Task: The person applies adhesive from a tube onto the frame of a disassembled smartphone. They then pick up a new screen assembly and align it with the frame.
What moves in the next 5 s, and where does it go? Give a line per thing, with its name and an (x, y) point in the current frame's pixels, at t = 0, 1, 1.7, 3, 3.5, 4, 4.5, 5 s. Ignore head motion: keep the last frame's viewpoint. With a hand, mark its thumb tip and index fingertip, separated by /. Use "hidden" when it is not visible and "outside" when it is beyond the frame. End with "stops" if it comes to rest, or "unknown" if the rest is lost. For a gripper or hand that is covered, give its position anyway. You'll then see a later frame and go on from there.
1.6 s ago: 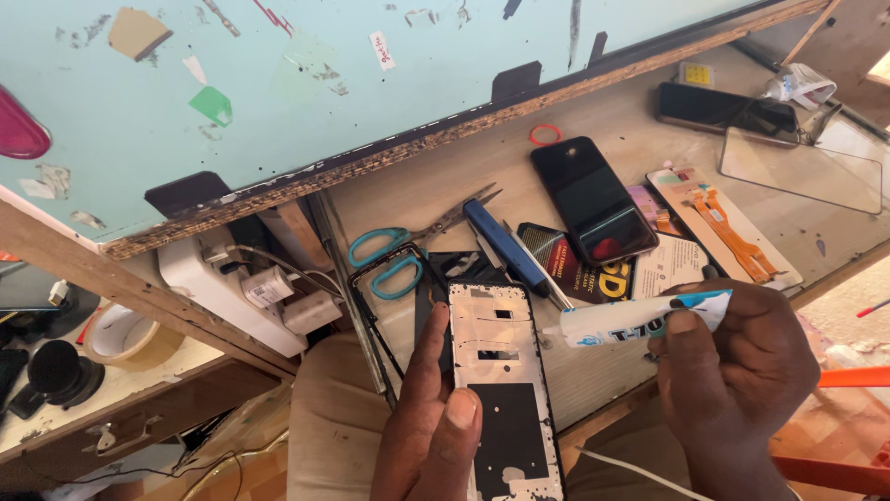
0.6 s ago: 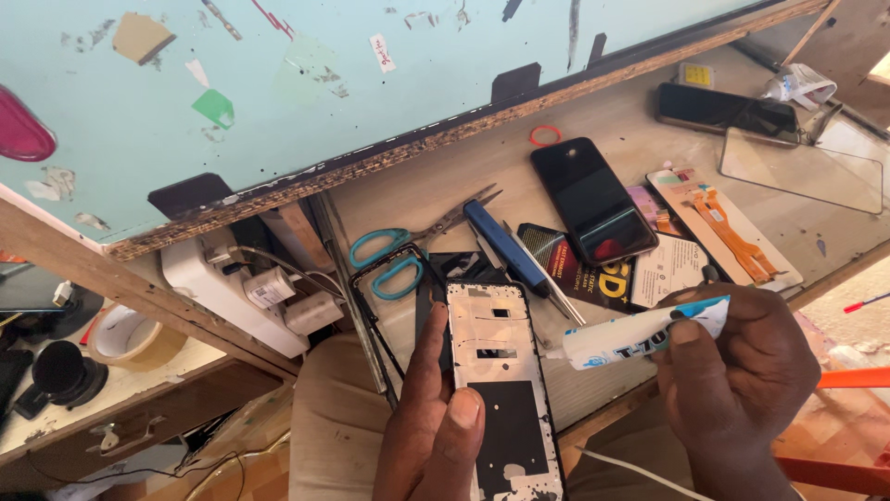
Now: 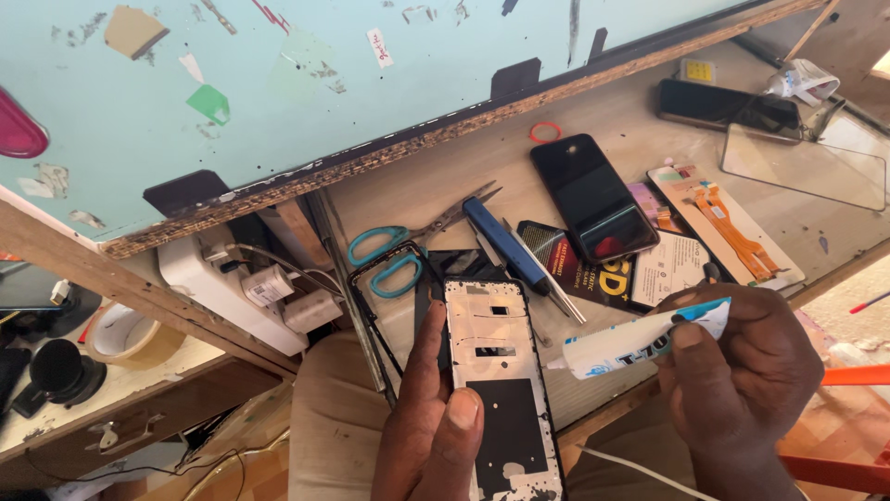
silver and black phone frame: (502, 394) (500, 391) (499, 387) (501, 386) (502, 383) (432, 348) (403, 338) (399, 346)
T-7000 adhesive tube: (641, 341) (641, 345) (641, 350) (642, 363) (640, 364) (624, 313) (594, 318) (573, 335)
left hand: (463, 396)/(440, 315) (461, 391)/(437, 316) (461, 388)/(434, 313) (465, 385)/(432, 309) (466, 382)/(436, 306) (417, 414)/(361, 303) (392, 459)/(391, 303) (391, 445)/(386, 301)
right hand: (695, 324)/(691, 310) (692, 323)/(688, 309) (692, 326)/(684, 311) (692, 336)/(683, 320) (688, 333)/(679, 321) (671, 315)/(674, 281) (633, 320)/(643, 297) (608, 330)/(612, 305)

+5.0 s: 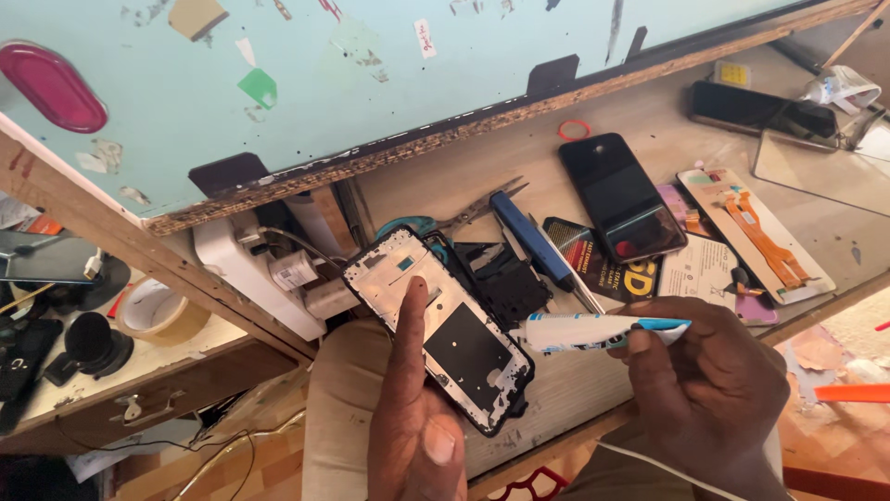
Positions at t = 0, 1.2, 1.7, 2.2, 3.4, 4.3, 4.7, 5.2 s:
T-7000 adhesive tube: (602, 333) (609, 339) (610, 342) (614, 343) (622, 351) (619, 358) stops
left hand: (437, 420)/(421, 288) (434, 416)/(424, 292) (424, 414)/(421, 291) (418, 407)/(421, 287) (419, 408)/(419, 287) (418, 409)/(423, 286) (421, 407)/(420, 287) (423, 403)/(420, 293)
right hand: (638, 330)/(643, 305) (646, 333)/(646, 313) (649, 333)/(649, 317) (654, 335)/(655, 318) (666, 339)/(662, 324) (667, 341)/(661, 324) (662, 346)/(657, 325) (659, 345)/(654, 327)

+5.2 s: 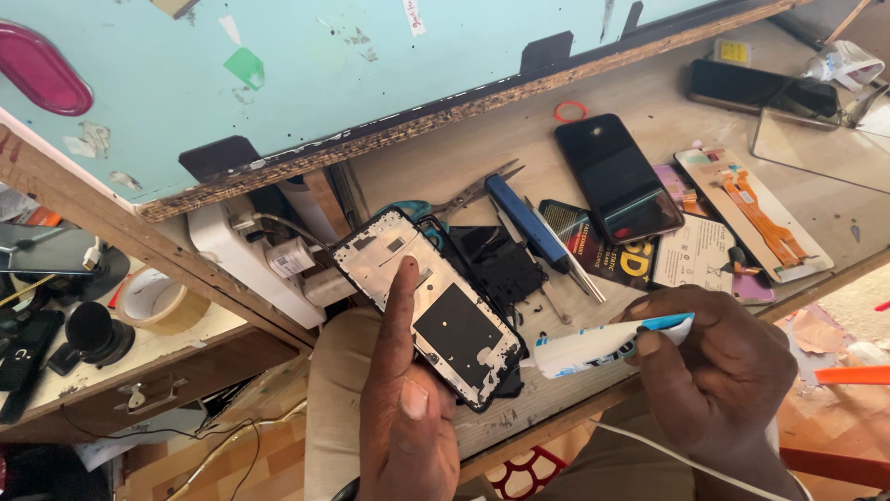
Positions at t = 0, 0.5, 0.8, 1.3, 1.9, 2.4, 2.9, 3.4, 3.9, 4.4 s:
silver and black phone frame: (428, 309) (429, 307) (428, 306) (428, 305) (428, 304) (433, 307) (433, 307) (433, 309) (437, 308) (501, 371)
T-7000 adhesive tube: (608, 345) (603, 351) (601, 354) (594, 360) (593, 361) (611, 350) (613, 341) (619, 332) (624, 316) (644, 268)
left hand: (411, 386)/(412, 278) (412, 383)/(416, 279) (409, 385)/(417, 272) (415, 378)/(414, 273) (415, 371)/(413, 275) (416, 383)/(415, 274) (414, 383)/(417, 272) (414, 375)/(417, 274) (408, 381)/(408, 273) (366, 428)/(395, 279)
right hand: (652, 327)/(648, 309) (647, 332)/(646, 313) (645, 336)/(641, 316) (639, 343)/(632, 323) (634, 345)/(628, 322) (655, 335)/(651, 309) (662, 327)/(657, 305) (669, 320)/(663, 304) (670, 305)/(670, 292) (685, 279)/(707, 242)

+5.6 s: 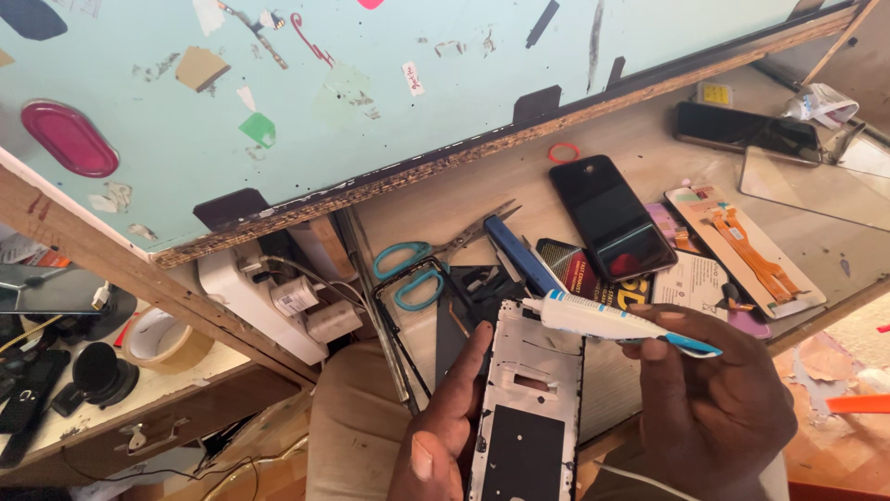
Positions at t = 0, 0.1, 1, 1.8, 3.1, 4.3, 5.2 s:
silver and black phone frame: (531, 413) (531, 413) (512, 408) (504, 404) (500, 400) (496, 401) (485, 398)
T-7000 adhesive tube: (616, 323) (618, 322) (628, 320) (636, 319) (642, 336) (649, 369) (665, 280)
left hand: (407, 427)/(490, 335) (410, 429)/(487, 336) (389, 406)/(460, 331) (385, 420)/(452, 330) (382, 421)/(446, 329) (379, 411)/(446, 328) (316, 402)/(421, 320)
right hand: (657, 339)/(674, 318) (659, 337)/(676, 316) (668, 332)/(685, 311) (676, 329)/(693, 308) (686, 335)/(696, 317) (699, 358)/(690, 338) (708, 305)/(735, 271)

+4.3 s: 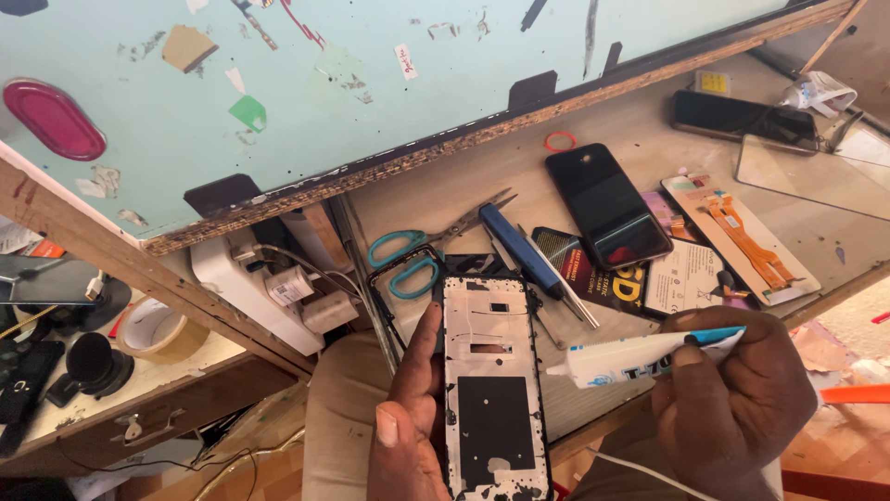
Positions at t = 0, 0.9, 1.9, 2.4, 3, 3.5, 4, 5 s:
silver and black phone frame: (492, 390) (481, 387) (380, 375) (303, 390) (453, 464) (481, 362) (513, 410) (510, 440)
T-7000 adhesive tube: (645, 356) (663, 267) (600, 291) stops
screen assembly with orange flex cable: (740, 241) (740, 241) (740, 241) (740, 241) (740, 241) (740, 241) (696, 222) (668, 368)
left hand: (374, 400)/(442, 317) (311, 392)/(417, 310) (185, 377)/(354, 331) (92, 391)/(270, 351) (287, 303)/(430, 353) (281, 375)/(473, 329) (371, 363)/(504, 330) (395, 376)/(461, 328)
right hand: (695, 345)/(686, 326) (705, 292)/(732, 258) (763, 281)/(780, 270) (585, 404)/(602, 365) outside/(535, 304) outside/(655, 325) (688, 258)/(748, 202) (700, 389)/(674, 336)

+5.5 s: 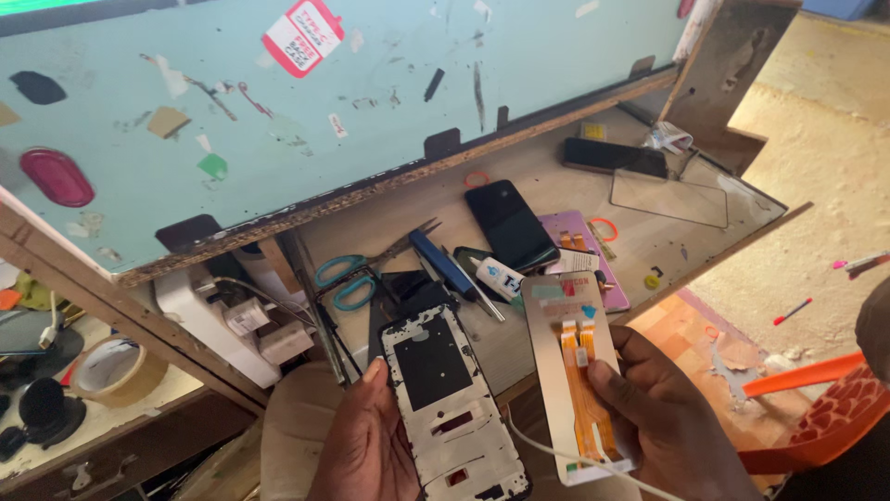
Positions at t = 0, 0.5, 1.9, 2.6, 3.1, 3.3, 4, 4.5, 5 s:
silver and black phone frame: (451, 409) (449, 404) (450, 385) (414, 356) (414, 349) (414, 346) (411, 345) (409, 346) (443, 348)
screen assembly with orange flex cable: (578, 377) (590, 336) (499, 320) (522, 316) (493, 324) (495, 325) (490, 340) (521, 310) (569, 283)
left hand: (369, 366)/(405, 333) (362, 360)/(421, 338) (501, 409)/(456, 298) (341, 343)/(402, 307) (339, 353)/(398, 304) (336, 357)/(396, 303) (336, 366)/(391, 297) (332, 374)/(388, 304) (423, 298)/(426, 299)
right hand: (611, 358)/(580, 336) (651, 310)/(564, 291) (536, 329)/(493, 270) (523, 375)/(555, 258) (496, 392)/(529, 265) (497, 392)/(534, 267) (491, 404)/(528, 271) (518, 349)/(551, 237) (628, 274)/(556, 244)

